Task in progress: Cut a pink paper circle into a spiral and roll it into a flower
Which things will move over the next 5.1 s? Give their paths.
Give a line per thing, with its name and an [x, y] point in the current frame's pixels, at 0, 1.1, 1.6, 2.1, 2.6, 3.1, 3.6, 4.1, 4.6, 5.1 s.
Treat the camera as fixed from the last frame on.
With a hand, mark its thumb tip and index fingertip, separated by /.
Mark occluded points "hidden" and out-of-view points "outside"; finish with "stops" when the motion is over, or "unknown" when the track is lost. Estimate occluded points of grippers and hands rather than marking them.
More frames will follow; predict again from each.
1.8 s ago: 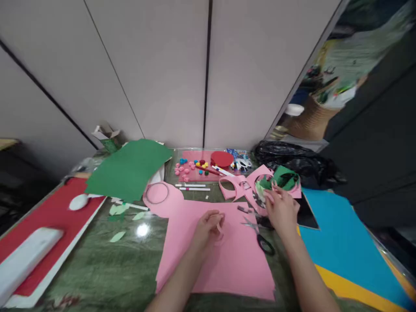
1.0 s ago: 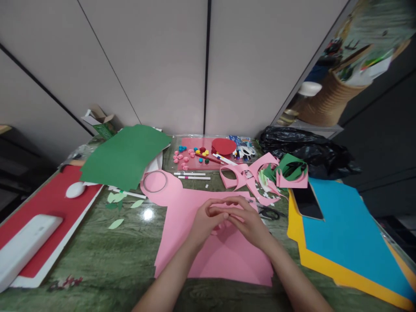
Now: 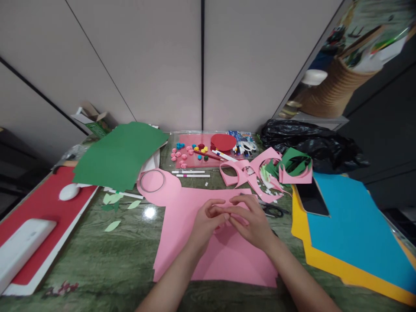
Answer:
right hand: [232, 214]/[223, 209] [229, 214]/[226, 213] [229, 211]/[220, 207] [229, 215]/[231, 217] [229, 214]/[224, 211] [231, 211]/[225, 208] [229, 215]/[230, 217] [229, 216]/[223, 214] [232, 212]/[230, 213] [230, 215]/[225, 211]

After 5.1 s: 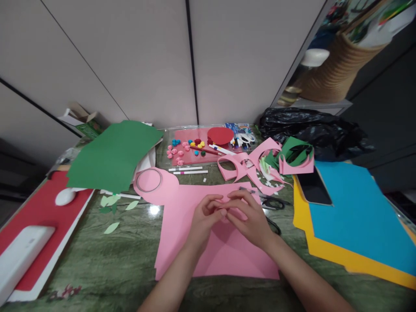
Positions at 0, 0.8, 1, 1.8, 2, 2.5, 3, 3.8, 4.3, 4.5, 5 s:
left hand: [227, 211]/[223, 198] [228, 211]/[224, 199] [228, 212]/[224, 200] [231, 214]/[228, 201] [234, 218]/[230, 203] [228, 213]/[224, 199] [226, 212]/[223, 198] [234, 216]/[229, 201] [233, 217]/[228, 201] [231, 214]/[226, 200] [228, 212]/[222, 197]
right hand: [228, 211]/[224, 207] [228, 209]/[228, 209] [228, 211]/[223, 207] [228, 212]/[231, 214] [228, 214]/[231, 215] [227, 213]/[225, 211] [226, 212]/[216, 205] [228, 213]/[230, 214] [227, 214]/[220, 214] [228, 211]/[225, 212] [228, 212]/[224, 210]

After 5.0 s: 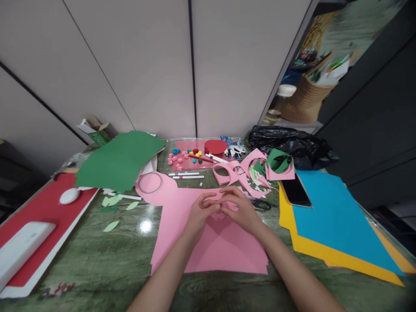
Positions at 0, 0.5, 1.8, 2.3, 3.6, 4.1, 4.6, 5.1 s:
pink paper spiral: [220, 208] [223, 218] [228, 220] [224, 218] [225, 218] [225, 216] [228, 219] [222, 217]
left hand: [221, 206]/[216, 195] [225, 210]/[218, 195] [230, 215]/[225, 198] [227, 213]/[221, 198] [226, 214]/[222, 198] [227, 213]/[221, 197] [231, 217]/[226, 201] [224, 214]/[221, 198]
right hand: [221, 207]/[218, 205] [223, 206]/[216, 205] [226, 210]/[227, 211] [223, 212]/[222, 211] [224, 211]/[223, 211] [224, 209]/[219, 208] [223, 212]/[226, 213] [223, 211]/[216, 211]

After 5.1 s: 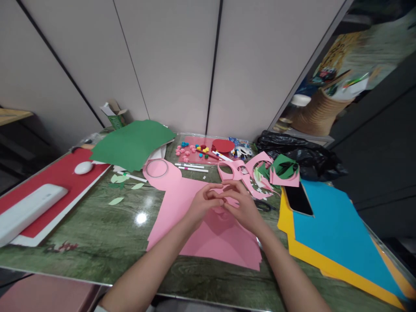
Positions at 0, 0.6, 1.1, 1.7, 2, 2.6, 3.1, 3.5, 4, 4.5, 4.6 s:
right hand: [224, 201]/[217, 198] [224, 200]/[226, 202] [223, 201]/[223, 201] [224, 200]/[219, 198] [224, 199]/[224, 200] [225, 199]/[223, 197] [224, 198]/[219, 196] [223, 198]/[221, 198] [223, 204]/[214, 201] [224, 200]/[226, 200] [223, 200]/[225, 200]

